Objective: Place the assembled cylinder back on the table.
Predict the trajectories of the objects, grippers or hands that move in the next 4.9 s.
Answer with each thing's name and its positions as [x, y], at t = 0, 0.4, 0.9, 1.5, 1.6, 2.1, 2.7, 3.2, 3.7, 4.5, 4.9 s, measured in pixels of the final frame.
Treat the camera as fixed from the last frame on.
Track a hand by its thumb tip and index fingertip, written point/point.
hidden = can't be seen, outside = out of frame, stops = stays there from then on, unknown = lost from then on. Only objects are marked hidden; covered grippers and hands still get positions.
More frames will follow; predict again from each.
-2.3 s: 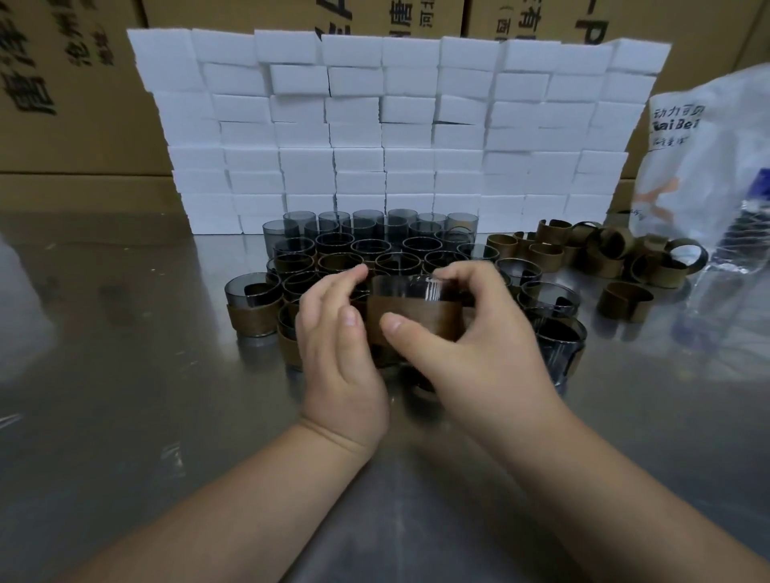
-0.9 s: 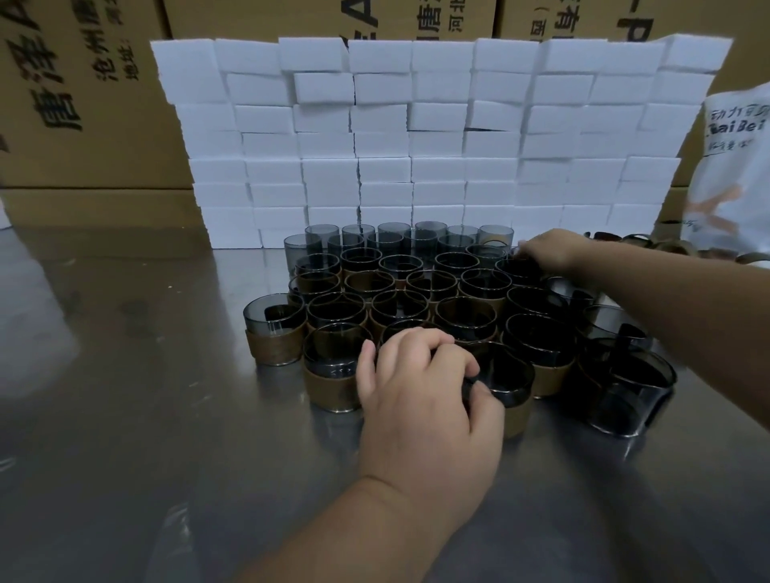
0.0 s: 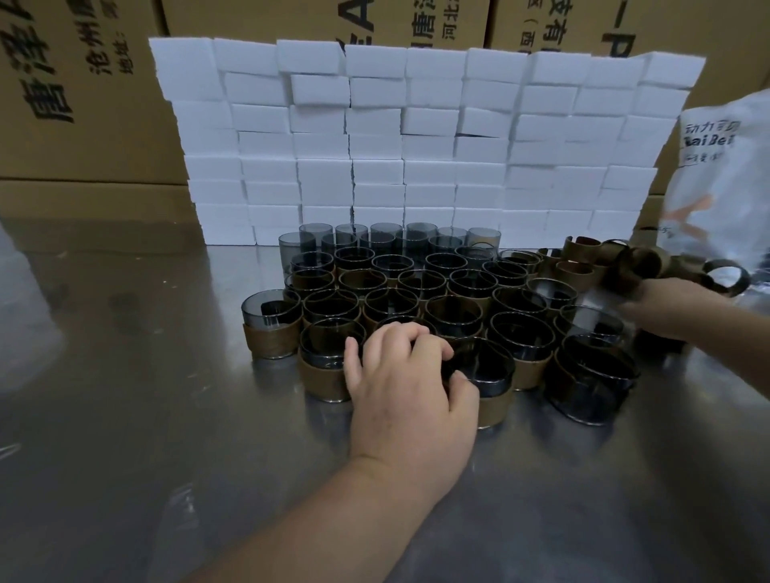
smoky black glass cylinder: [384, 246] [384, 246] [384, 246] [386, 244] [390, 239] [414, 189] [440, 343] [452, 351] [492, 354] [500, 353] [522, 365]
brown paper ring: [658, 341] [650, 312] [630, 307] [637, 322] [635, 320] [678, 291] hidden outside [622, 506] [588, 489] [618, 494]
left hand: [457, 370]/[454, 360] [488, 335]/[479, 320] [324, 216]/[329, 212] [390, 265]/[395, 224] [389, 253]/[391, 218] [414, 165]/[394, 136] [366, 280]/[413, 278] [399, 308]/[427, 301] [510, 399]/[434, 283] [448, 380]/[474, 305] [466, 393]/[511, 300]
right hand: [602, 308]/[623, 314] [615, 321]/[652, 301] [604, 316]/[620, 302] [624, 350]/[632, 334] [622, 344]/[635, 327] [650, 291]/[654, 268] [532, 313]/[558, 288] [507, 393]/[512, 297] [513, 387]/[498, 320] [508, 422]/[539, 316] [509, 433]/[529, 293]

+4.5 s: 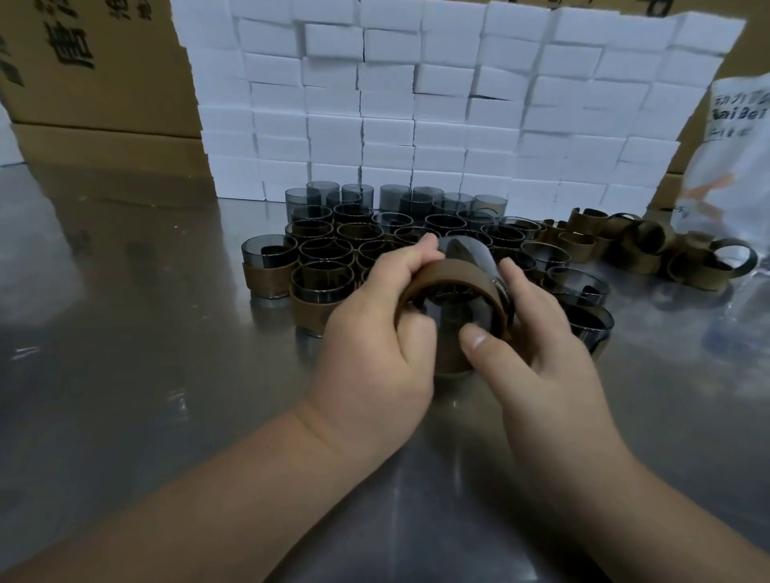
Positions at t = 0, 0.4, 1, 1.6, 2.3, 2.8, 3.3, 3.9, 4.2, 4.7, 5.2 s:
smoky black glass cylinder: [464, 282] [486, 296] [470, 288] [460, 311] [470, 291] [470, 294] [467, 295] [467, 303] [457, 283] stops
brown paper ring: [452, 307] [464, 319] [481, 295] [464, 292] [469, 283] [473, 281] [470, 282] [472, 287] [458, 275] stops
left hand: [412, 302]/[445, 237] [425, 311]/[478, 232] [450, 298]/[459, 213] [429, 271]/[432, 239] [434, 266]/[443, 245] [435, 269]/[447, 267] [444, 272]/[457, 240] [457, 273]/[454, 263] [424, 242]/[464, 272] [413, 241]/[459, 271] [414, 250]/[458, 271]
right hand: [458, 335]/[499, 244] [460, 348]/[501, 233] [436, 315]/[440, 269] [415, 346]/[485, 244] [451, 357]/[473, 250] [460, 360]/[469, 257] [465, 359]/[471, 260] [484, 345]/[478, 266] [471, 309]/[495, 249] [525, 284]/[473, 269] [517, 291]/[464, 273]

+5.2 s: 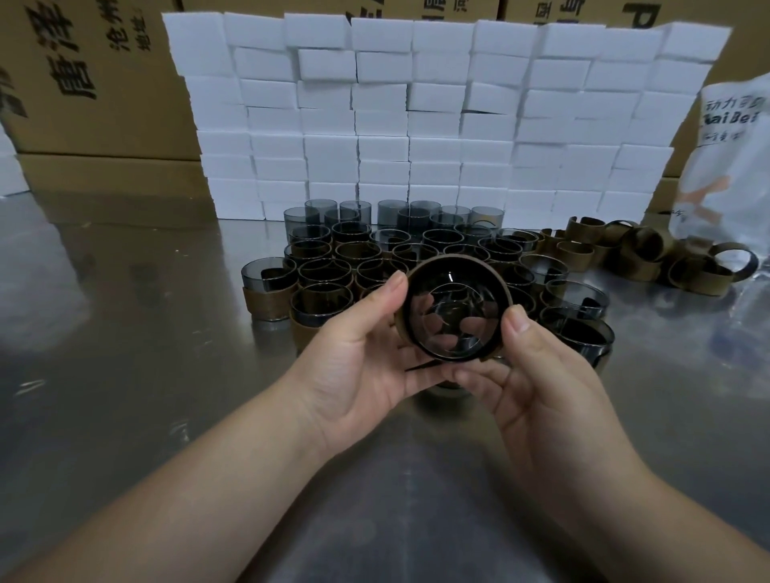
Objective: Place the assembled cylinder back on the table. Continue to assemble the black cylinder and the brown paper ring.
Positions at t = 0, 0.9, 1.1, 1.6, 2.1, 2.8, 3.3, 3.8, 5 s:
smoky black glass cylinder: [454, 309] [458, 318] [455, 320] [455, 323] [457, 325] [437, 342] [439, 350] [443, 341] [396, 179]
brown paper ring: [454, 303] [459, 311] [457, 313] [456, 316] [457, 319] [444, 326] [445, 340] [445, 327] [399, 190]
left hand: [408, 279]/[454, 295] [414, 284]/[470, 288] [420, 296]/[457, 294] [416, 299]/[435, 301] [420, 301]/[436, 301] [445, 324]/[440, 317] [442, 335]/[427, 335] [429, 322]/[430, 325] [403, 178]/[395, 187]
right hand: [512, 317]/[462, 294] [511, 317]/[453, 292] [506, 316]/[449, 292] [505, 319]/[457, 293] [504, 318]/[451, 293] [472, 358]/[459, 276] [468, 361]/[446, 296] [460, 342]/[456, 274] [390, 400]/[380, 403]

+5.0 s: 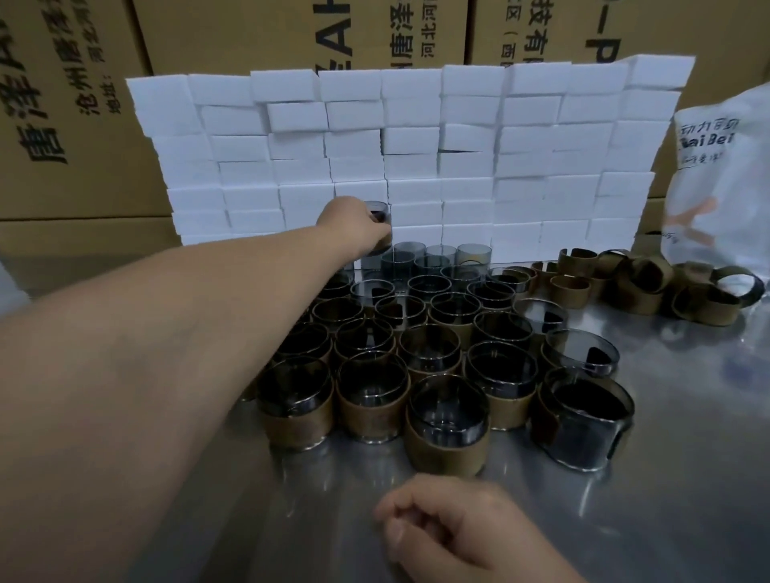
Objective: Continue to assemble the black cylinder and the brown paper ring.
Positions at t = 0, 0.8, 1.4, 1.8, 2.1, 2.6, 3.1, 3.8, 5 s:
smoky black glass cylinder: [374, 227] [397, 270] [397, 276] stops
brown paper ring: [378, 238] [401, 279] [401, 284] [399, 289] [399, 289] [399, 289] [399, 289] [399, 289] hidden
smoky black glass cylinder: [398, 267] hidden hidden hidden hidden hidden [305, 226] [367, 385] [355, 407]
brown paper ring: hidden hidden hidden hidden hidden [611, 268] [611, 268] [612, 270] [540, 300]
left hand: [381, 226]/[374, 236] [411, 259]/[385, 271] [400, 266]/[400, 272] unknown
right hand: [373, 526]/[359, 538] [366, 507]/[371, 526] [360, 517]/[357, 528] unknown

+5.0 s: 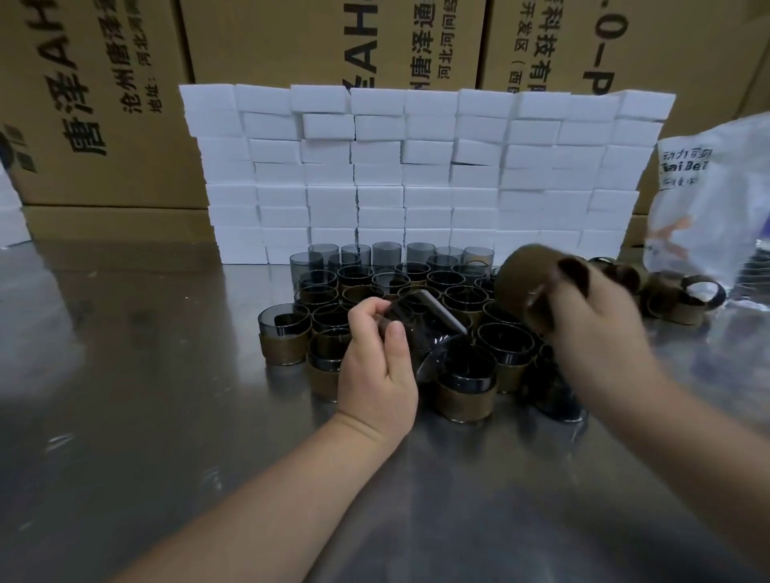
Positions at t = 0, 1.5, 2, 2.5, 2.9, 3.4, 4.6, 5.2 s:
smoky black glass cylinder: [423, 333] hidden hidden hidden [471, 330] [473, 340] [485, 346] [477, 334]
brown paper ring: [539, 286] hidden hidden hidden [460, 359] [469, 348] [493, 352] [474, 346]

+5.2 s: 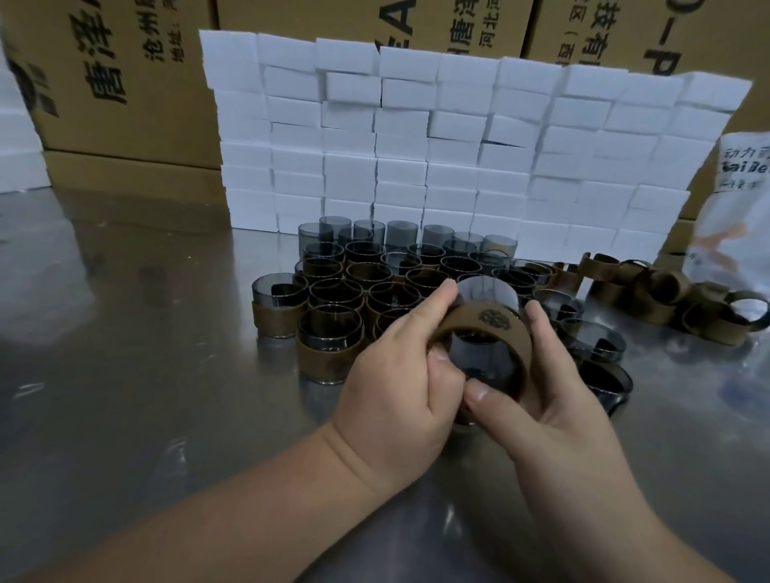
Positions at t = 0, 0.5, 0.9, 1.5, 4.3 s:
smoky black glass cylinder: [485, 327] [493, 331] [489, 328] [491, 328] [473, 361]
brown paper ring: [481, 340] [488, 332] [493, 324] [499, 326] [477, 355]
left hand: [441, 339]/[451, 280] [448, 313]/[456, 281] [446, 300]/[455, 269] [475, 317]/[446, 257] [472, 332]/[461, 335]
right hand: [450, 382]/[531, 295] [483, 395]/[510, 300] [493, 393]/[503, 287] [509, 377]/[524, 300] [464, 365]/[488, 296]

